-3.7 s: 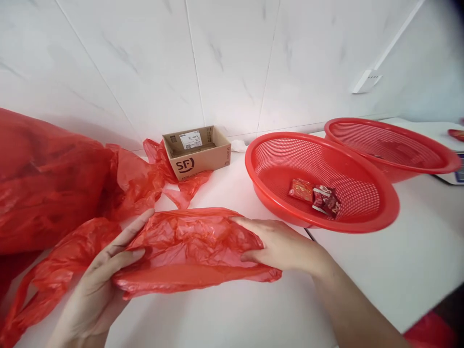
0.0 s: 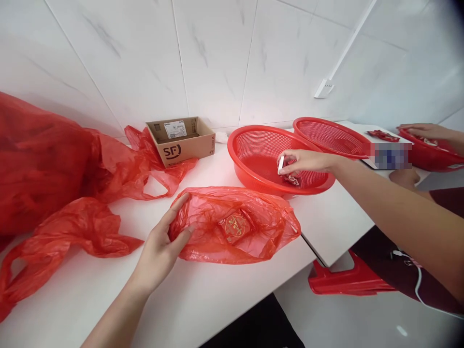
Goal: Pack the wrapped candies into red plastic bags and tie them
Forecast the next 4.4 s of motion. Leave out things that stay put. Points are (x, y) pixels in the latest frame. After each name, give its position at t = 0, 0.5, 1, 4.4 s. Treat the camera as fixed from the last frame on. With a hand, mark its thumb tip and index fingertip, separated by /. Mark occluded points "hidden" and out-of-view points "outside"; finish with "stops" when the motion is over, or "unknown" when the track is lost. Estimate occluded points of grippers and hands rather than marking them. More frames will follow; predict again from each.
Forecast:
red plastic bag: (233, 226) (223, 235) (226, 227) (228, 225)
dark red and white wrapped candy: (284, 164) (221, 221) (208, 216) (201, 218)
left hand: (195, 222)/(187, 194) (191, 223)/(186, 194) (194, 225)/(192, 199) (189, 214)/(189, 195)
right hand: (281, 175)/(280, 169) (225, 239)/(211, 214) (195, 216)/(202, 217) unknown

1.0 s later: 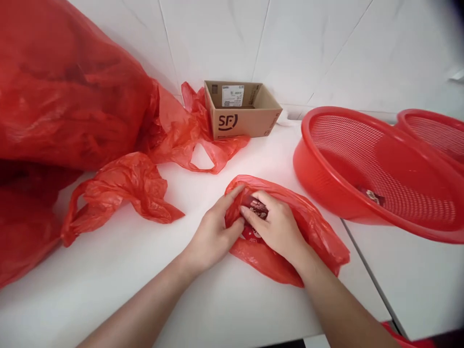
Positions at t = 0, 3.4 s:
left hand: (241, 219)/(243, 185) (238, 203)/(237, 179)

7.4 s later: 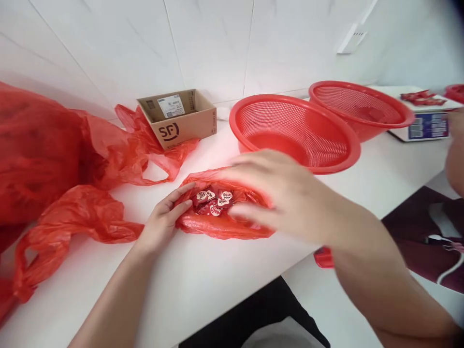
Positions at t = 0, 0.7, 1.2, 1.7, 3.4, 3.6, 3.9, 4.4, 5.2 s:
red plastic bag: (221, 208) (229, 207) (223, 208) (218, 208) (239, 213) (241, 228) outside hidden (171, 196)
red plastic colander basket: (293, 133) (260, 125) (277, 122) stops
left hand: (192, 200)/(193, 183) (198, 197)/(197, 183) (193, 196)/(197, 183) (193, 197)/(197, 184) (63, 147)/(89, 146) unknown
right hand: (260, 197)/(248, 172) (314, 200)/(303, 191) (238, 170)/(222, 165) (207, 202)/(198, 195) unknown

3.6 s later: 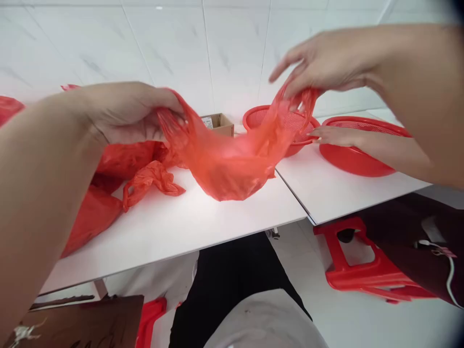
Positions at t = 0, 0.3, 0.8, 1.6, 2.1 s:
red plastic bag: (232, 166) (226, 188) (221, 189) (208, 149) (208, 146)
left hand: (181, 115)/(187, 122) (171, 122)/(169, 130) (175, 108)/(179, 122) (206, 113)/(205, 127) (200, 110)/(197, 130)
right hand: (284, 95)/(278, 86) (270, 102)/(253, 88) (254, 104)/(236, 98) (198, 107)/(188, 101) (204, 114)/(198, 114)

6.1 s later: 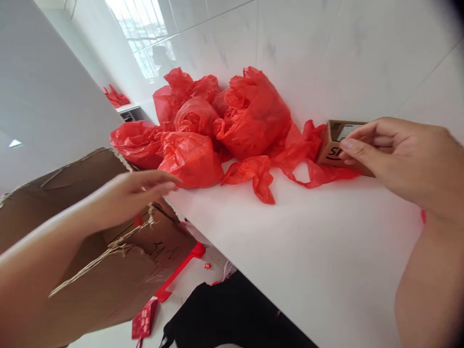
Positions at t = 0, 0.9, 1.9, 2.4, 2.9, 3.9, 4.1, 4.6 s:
red plastic bag: (252, 174) (318, 160) (386, 126) (352, 175) (334, 130) (441, 154) (365, 156) (362, 158)
left hand: (176, 186)/(177, 183) (323, 143)/(322, 158) (334, 124)/(322, 125) (350, 132)/(356, 145) unknown
right hand: (344, 147)/(345, 146) (344, 152)/(348, 151) (451, 109)/(459, 114) (398, 111)/(397, 115) (436, 146)/(433, 134) outside (463, 137)/outside (361, 170)/(351, 169)

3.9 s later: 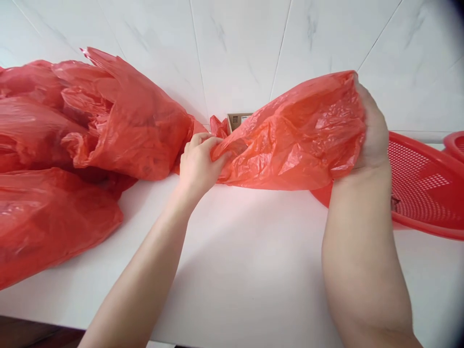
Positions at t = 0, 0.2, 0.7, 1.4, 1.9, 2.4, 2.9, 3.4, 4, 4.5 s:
red plastic bag: (294, 140) (255, 152) (253, 153) (277, 135) (239, 145) (269, 211) (306, 295) outside (311, 291) (279, 256)
dark red and white wrapped candy: hidden hidden hidden hidden hidden hidden hidden hidden (345, 194) (267, 245)
left hand: (229, 154)/(229, 145) (221, 134)/(223, 144) (218, 132)/(219, 137) (234, 160)/(235, 145) (197, 150)/(197, 115) (200, 198)/(218, 184) (238, 237)/(249, 219) (242, 242)/(252, 231) (244, 220)/(248, 205) (246, 231)/(250, 196)
right hand: (342, 79)/(317, 105) (300, 126)/(302, 120) (256, 166)/(249, 166) (284, 140)/(296, 116) (277, 175)/(265, 137) (399, 254)/(378, 215) (410, 244)/(383, 214) (325, 221)/(309, 192) (339, 199)/(338, 192) (264, 254)/(258, 249)

